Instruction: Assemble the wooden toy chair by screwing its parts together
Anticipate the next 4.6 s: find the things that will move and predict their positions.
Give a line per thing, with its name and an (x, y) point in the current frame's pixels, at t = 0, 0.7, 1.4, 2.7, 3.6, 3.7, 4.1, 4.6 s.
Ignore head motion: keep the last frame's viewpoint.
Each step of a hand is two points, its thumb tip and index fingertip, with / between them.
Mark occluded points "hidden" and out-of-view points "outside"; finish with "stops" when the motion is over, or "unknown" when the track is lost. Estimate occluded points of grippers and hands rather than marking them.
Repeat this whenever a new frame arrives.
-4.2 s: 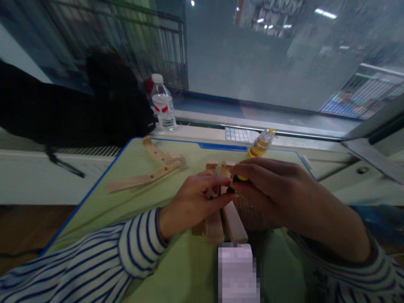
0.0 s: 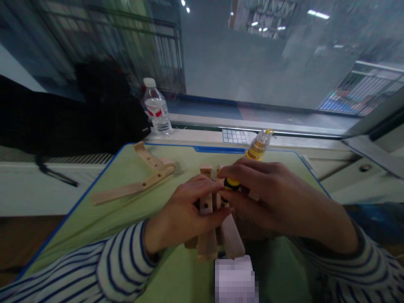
left hand: (225, 207)/(228, 196) (227, 203)/(227, 203) (226, 201)/(227, 200) (224, 201)/(225, 207) (225, 200)/(223, 205) (225, 200)/(225, 205) (225, 201)/(233, 205) (224, 202)/(227, 196)
right hand: (225, 198)/(219, 190) (225, 200)/(216, 194) (223, 202)/(216, 188) (229, 200)/(218, 191) (231, 204)/(206, 188) (230, 204)/(207, 189) (228, 203)/(219, 191) (224, 203)/(215, 185)

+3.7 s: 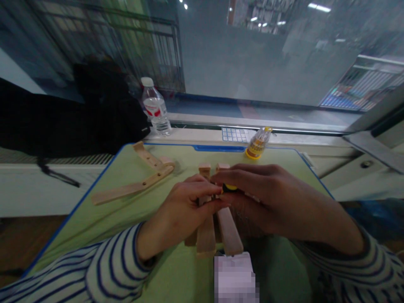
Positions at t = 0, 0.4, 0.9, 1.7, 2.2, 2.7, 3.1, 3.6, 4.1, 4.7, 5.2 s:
yellow and black screwdriver: (229, 188) (232, 188) (230, 186) (230, 189) (226, 190) (225, 192) (228, 187) (228, 186) (222, 195) (224, 193) (228, 189)
left hand: (224, 199)/(224, 203) (224, 200)/(231, 203) (223, 200)/(226, 194) (225, 201)/(232, 204) (226, 200)/(223, 205) (227, 201)/(227, 204) (226, 202)/(229, 209) (227, 203)/(229, 197) (227, 201)/(230, 200) (226, 202)/(231, 209) (227, 201)/(231, 195)
right hand: (228, 202)/(205, 188) (225, 201)/(217, 189) (222, 201)/(213, 184) (230, 202)/(216, 182) (222, 202)/(213, 189) (232, 205)/(208, 183) (228, 200)/(213, 180) (226, 199)/(211, 176) (231, 207)/(209, 181) (229, 204)/(213, 182) (228, 203)/(210, 176)

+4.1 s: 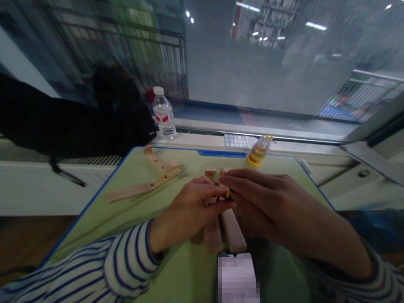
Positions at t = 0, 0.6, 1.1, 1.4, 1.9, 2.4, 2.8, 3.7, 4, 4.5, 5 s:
right hand: (237, 206)/(218, 181) (235, 203)/(221, 184) (234, 202)/(219, 178) (243, 201)/(217, 182) (236, 199)/(222, 177) (235, 204)/(219, 181) (234, 206)/(217, 188) (236, 205)/(219, 176) (239, 201)/(220, 182) (234, 202)/(224, 186) (236, 205)/(217, 181)

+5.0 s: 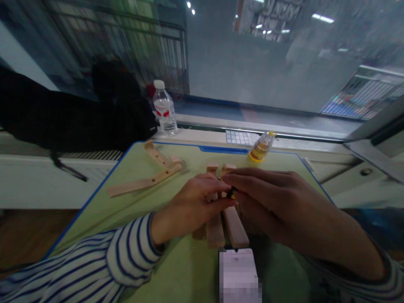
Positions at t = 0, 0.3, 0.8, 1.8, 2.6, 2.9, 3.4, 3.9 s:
yellow and black screwdriver: (233, 194) (233, 186) (233, 187) (232, 188) (235, 185) (235, 184) (236, 190) (235, 186)
right hand: (239, 202)/(220, 177) (239, 196)/(224, 178) (236, 192)/(225, 173) (241, 194)/(229, 175) (240, 197)/(226, 174) (236, 196)/(227, 174) (241, 201)/(223, 175) (240, 201)/(226, 174)

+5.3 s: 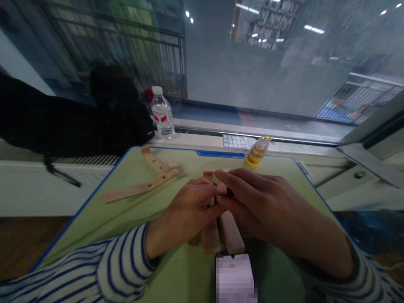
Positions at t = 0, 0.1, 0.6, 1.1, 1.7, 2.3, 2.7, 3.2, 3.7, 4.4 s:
left hand: (229, 204)/(229, 202) (230, 203)/(230, 204) (230, 203)/(230, 211) (230, 203)/(227, 210) (228, 202)/(233, 208) (234, 203)/(232, 204) (229, 203)/(228, 206) (227, 201)/(226, 210) (226, 203)/(227, 203) (227, 203)/(231, 203)
right hand: (230, 205)/(215, 178) (232, 209)/(214, 177) (231, 205)/(215, 184) (232, 204)/(210, 187) (225, 198)/(213, 179) (226, 204)/(222, 187) (216, 198)/(218, 192) (225, 188)/(223, 185) (221, 198)/(218, 185) (227, 198)/(218, 192)

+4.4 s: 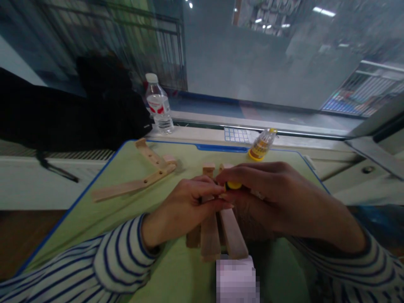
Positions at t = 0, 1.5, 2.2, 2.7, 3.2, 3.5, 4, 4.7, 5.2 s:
right hand: (229, 199)/(218, 191) (237, 195)/(220, 177) (237, 201)/(219, 171) (238, 194)/(222, 177) (236, 198)/(220, 179) (238, 199)/(220, 178) (234, 199)/(220, 177) (235, 200)/(216, 176) (232, 198)/(220, 178)

